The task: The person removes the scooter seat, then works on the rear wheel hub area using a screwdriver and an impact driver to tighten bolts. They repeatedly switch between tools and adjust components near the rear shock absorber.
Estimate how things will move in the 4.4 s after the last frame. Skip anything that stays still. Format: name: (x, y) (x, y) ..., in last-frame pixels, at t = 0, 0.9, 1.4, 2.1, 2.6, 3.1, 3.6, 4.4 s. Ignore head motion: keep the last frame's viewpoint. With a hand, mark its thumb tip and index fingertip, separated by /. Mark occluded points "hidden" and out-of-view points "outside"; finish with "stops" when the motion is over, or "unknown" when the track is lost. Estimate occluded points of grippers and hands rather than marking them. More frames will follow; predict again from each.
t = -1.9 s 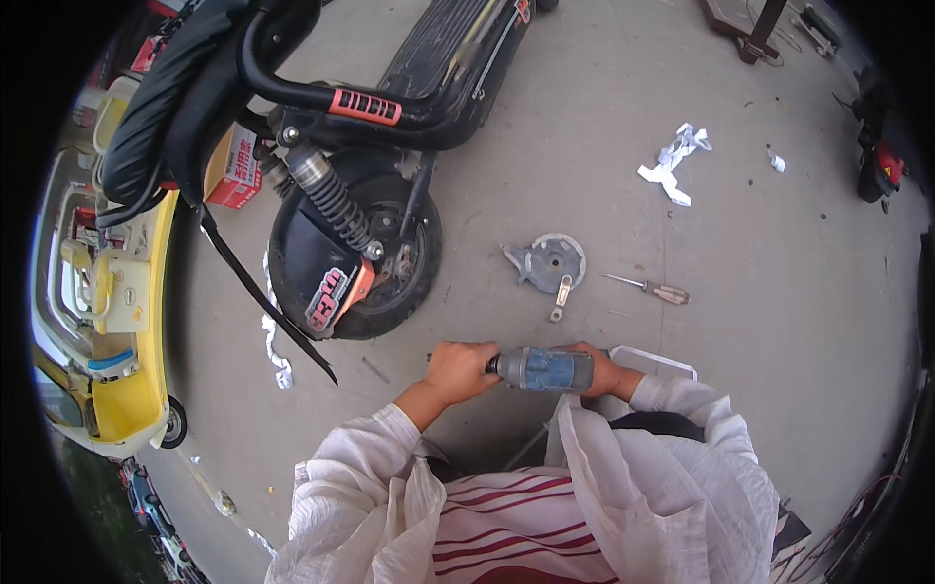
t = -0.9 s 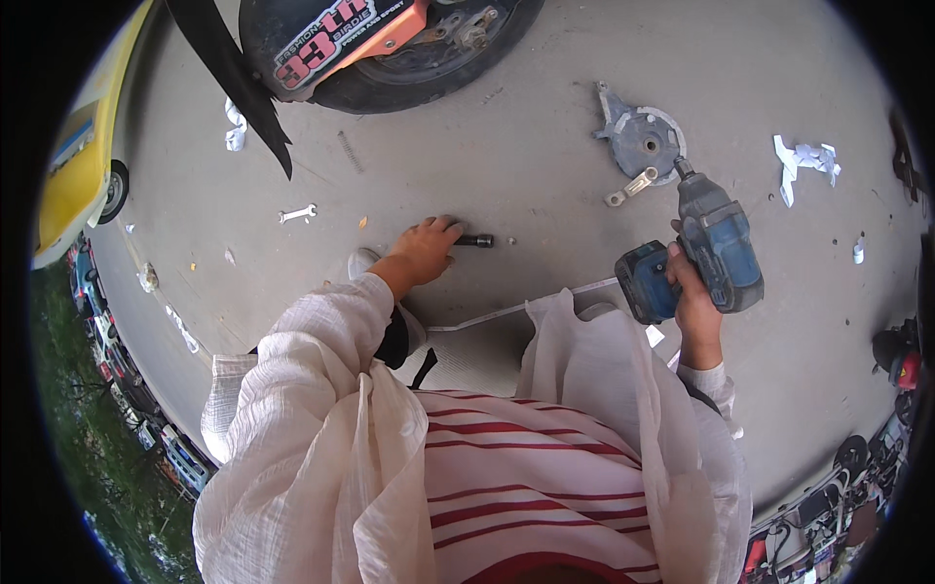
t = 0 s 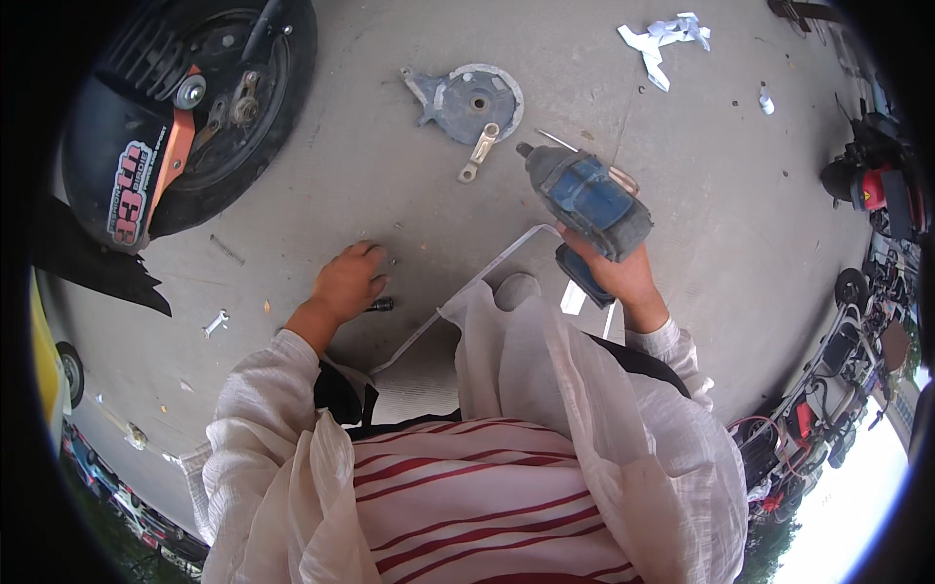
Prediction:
blue cordless impact wrench: (589, 209) (400, 213) (340, 228) (308, 237) (308, 237) (308, 237) (308, 237) (368, 282)
silver deep socket: hidden (111, 130) (111, 130) (111, 130) (138, 147) (192, 288) (228, 310) (241, 280)
left hand: (381, 280)/(381, 252) (200, 276)/(193, 268) (157, 299)/(154, 310) (156, 304)/(154, 329) (161, 307)/(158, 330) (156, 303)/(158, 329) (248, 318)/(240, 297) (279, 278)/(259, 272)
right hand: (561, 232)/(567, 211) (398, 237)/(394, 213) (363, 233)/(332, 198) (124, 167)/(128, 150) (152, 163)/(154, 153) (219, 286)/(215, 273) (254, 294)/(252, 278) (359, 327)/(347, 272)

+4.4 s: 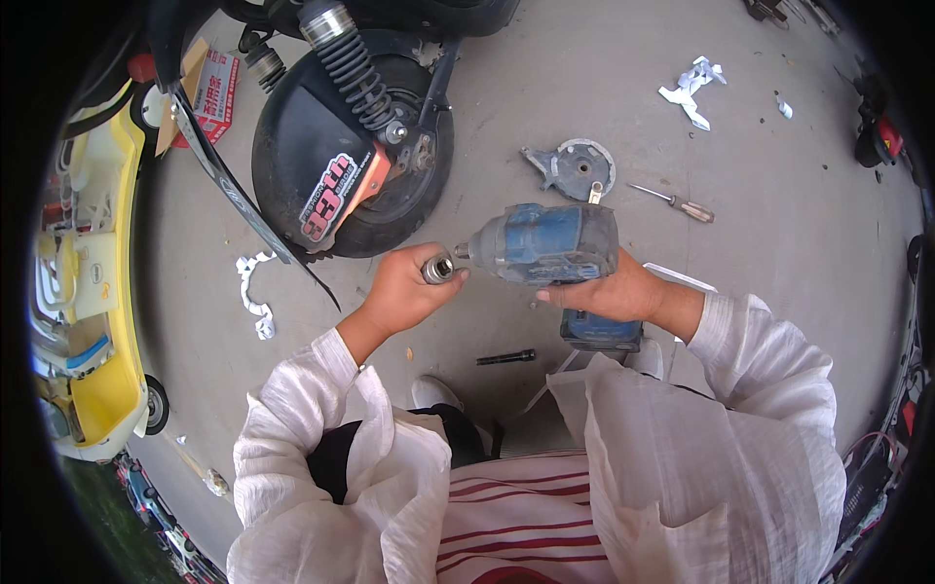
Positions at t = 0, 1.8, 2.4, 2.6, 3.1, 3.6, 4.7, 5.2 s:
blue cordless impact wrench: (555, 255) (573, 230) (521, 217) (515, 218) (529, 205) (512, 216) (521, 202) (526, 200)
silver deep socket: (438, 269) (486, 188) (446, 166) stops
left hand: (463, 280)/(443, 278) (463, 244)/(455, 196) (295, 366)/(274, 337) (285, 365)/(268, 334) (261, 376)/(249, 348) (256, 376)/(248, 350) (250, 383)/(242, 349) (259, 385)/(247, 348)
right hand: (544, 297)/(533, 260) (539, 257)/(538, 257) (499, 234)/(498, 220) (501, 237)/(500, 223) (506, 227)/(506, 218) (489, 231)/(489, 232) (498, 218)/(508, 225) (497, 219)/(508, 222)

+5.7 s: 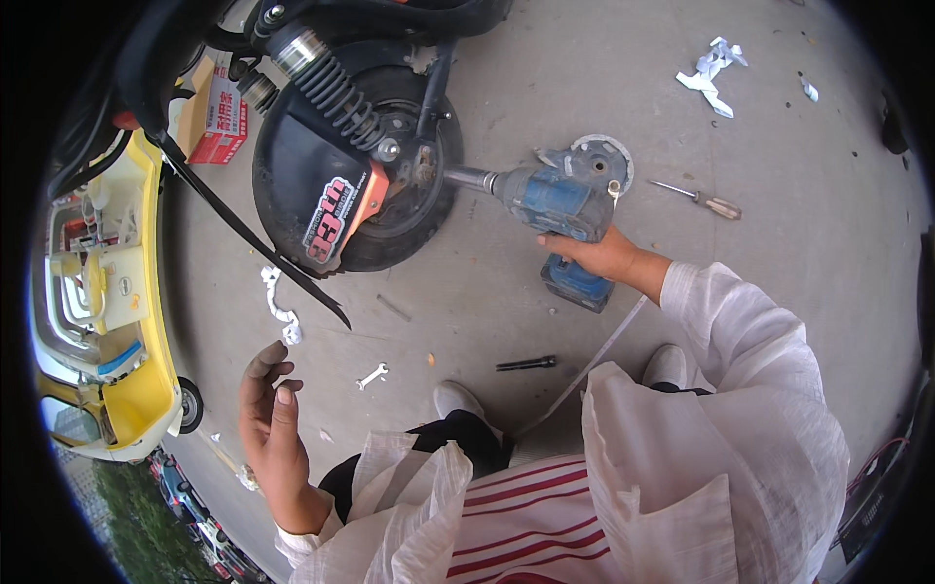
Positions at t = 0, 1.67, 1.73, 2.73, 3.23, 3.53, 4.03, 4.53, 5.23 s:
blue cordless impact wrench: (561, 218) (775, 252) stops
silver deep socket: (467, 177) (793, 205) stops
screwdriver with brownish handle: (701, 199) (701, 199) (701, 199) (637, 210) (618, 247) (587, 244) (574, 243) (525, 227) (481, 199)
small metal screw: hidden hidden hidden hidden (529, 258) (489, 215) (472, 212) (435, 194) (406, 172)
left hand: (286, 387)/(278, 350) (531, 308)/(527, 303) (522, 303)/(521, 300) (541, 285)/(531, 289) (526, 254)/(528, 251) (465, 213)/(471, 210) (458, 211)/(467, 210) (429, 197)/(437, 195) (405, 182)/(410, 180)
right hand: (543, 243)/(540, 219) (576, 279)/(566, 270) (599, 261)/(590, 248) (668, 243)/(665, 219) (655, 275)/(651, 252) (621, 275)/(628, 253) (608, 277)/(617, 251) (556, 250)/(562, 252) (503, 227)/(529, 214)

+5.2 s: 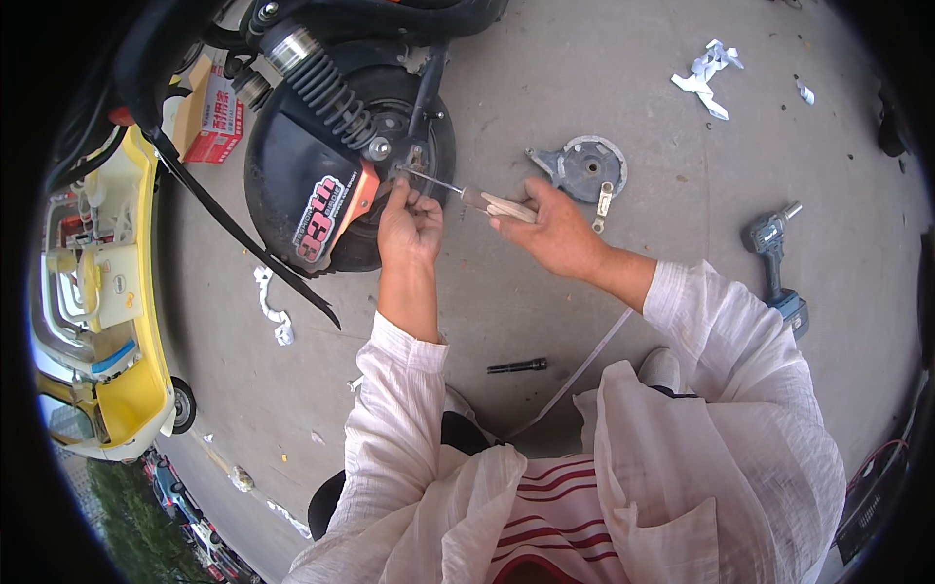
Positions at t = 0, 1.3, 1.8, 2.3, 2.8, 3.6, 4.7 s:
screwdriver with brownish handle: (475, 197) (463, 179) (468, 176) stops
left hand: (400, 179)/(404, 177) (379, 192)/(384, 191) stops
right hand: (496, 225)/(523, 212) (502, 208)/(504, 182) (503, 193)/(519, 176) (501, 180)/(523, 177) (510, 158)/(530, 169) (508, 171)/(530, 181) (516, 157)/(530, 175)

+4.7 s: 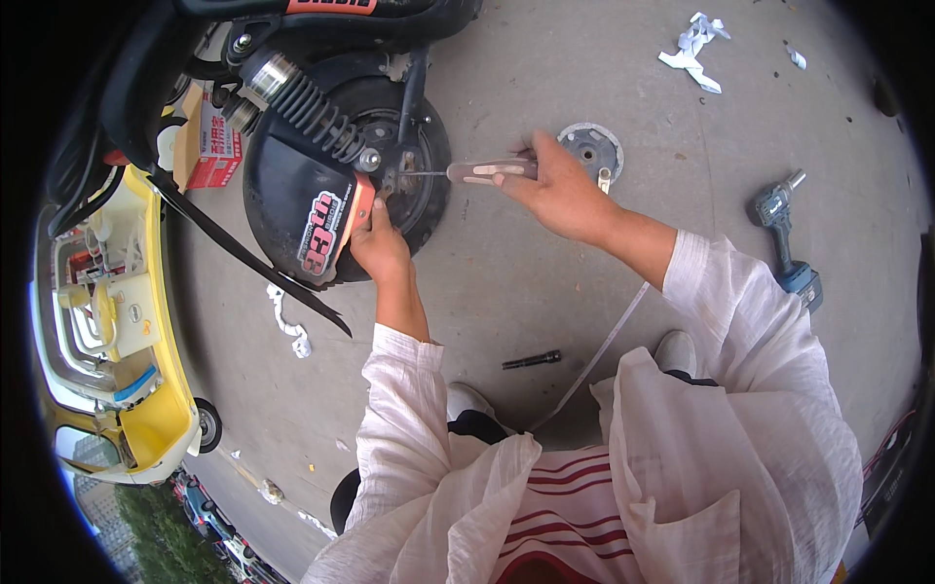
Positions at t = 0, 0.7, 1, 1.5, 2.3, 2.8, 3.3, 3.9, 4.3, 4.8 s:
screwdriver with brownish handle: (459, 172) (454, 173) (458, 171) (453, 177) (454, 182) (456, 179) (457, 183) (456, 182) (454, 186) (482, 196)
left hand: (375, 201)/(384, 193) (374, 202)/(382, 194) (376, 200)/(384, 194) (374, 199)/(383, 199) (375, 200)/(385, 199) (378, 200)/(386, 199) (376, 200)/(384, 200) (378, 201)/(385, 194) (377, 202)/(383, 195) (408, 226)/(411, 214)
right hand: (502, 154)/(519, 170) (494, 175)/(514, 164) (495, 162)/(514, 158) (491, 174)/(517, 179) (487, 179)/(508, 175) (495, 181)/(521, 186) (491, 184)/(515, 183) (491, 170)/(510, 190) (479, 191)/(507, 193) (506, 195)/(541, 219)

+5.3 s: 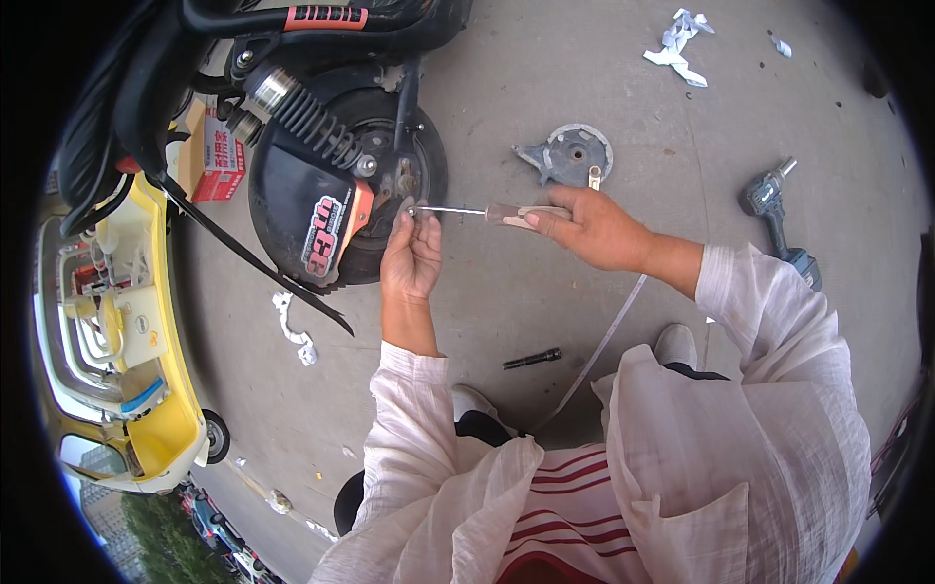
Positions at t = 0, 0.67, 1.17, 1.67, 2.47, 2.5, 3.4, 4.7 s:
screwdriver with brownish handle: (495, 213) (492, 219) (483, 216) (465, 211) (450, 193) (450, 192) (447, 203) (453, 195)
small metal screw: (412, 210) (405, 214) (401, 213) (393, 196) (392, 193) (392, 192) (387, 194) (403, 189)
left hand: (404, 216)/(410, 203) (395, 214)/(405, 209) (392, 217)/(400, 207) (388, 203)/(395, 198) (390, 202)/(400, 196) (391, 202)/(400, 196) (388, 197)/(401, 187) (406, 185)/(422, 180)
right hand: (529, 219)/(560, 231) (526, 230)/(555, 231) (523, 240)/(530, 215) (491, 234)/(499, 216) (494, 216)/(477, 184) (493, 216)/(477, 183) (499, 232)/(486, 200) (468, 193)/(488, 204)

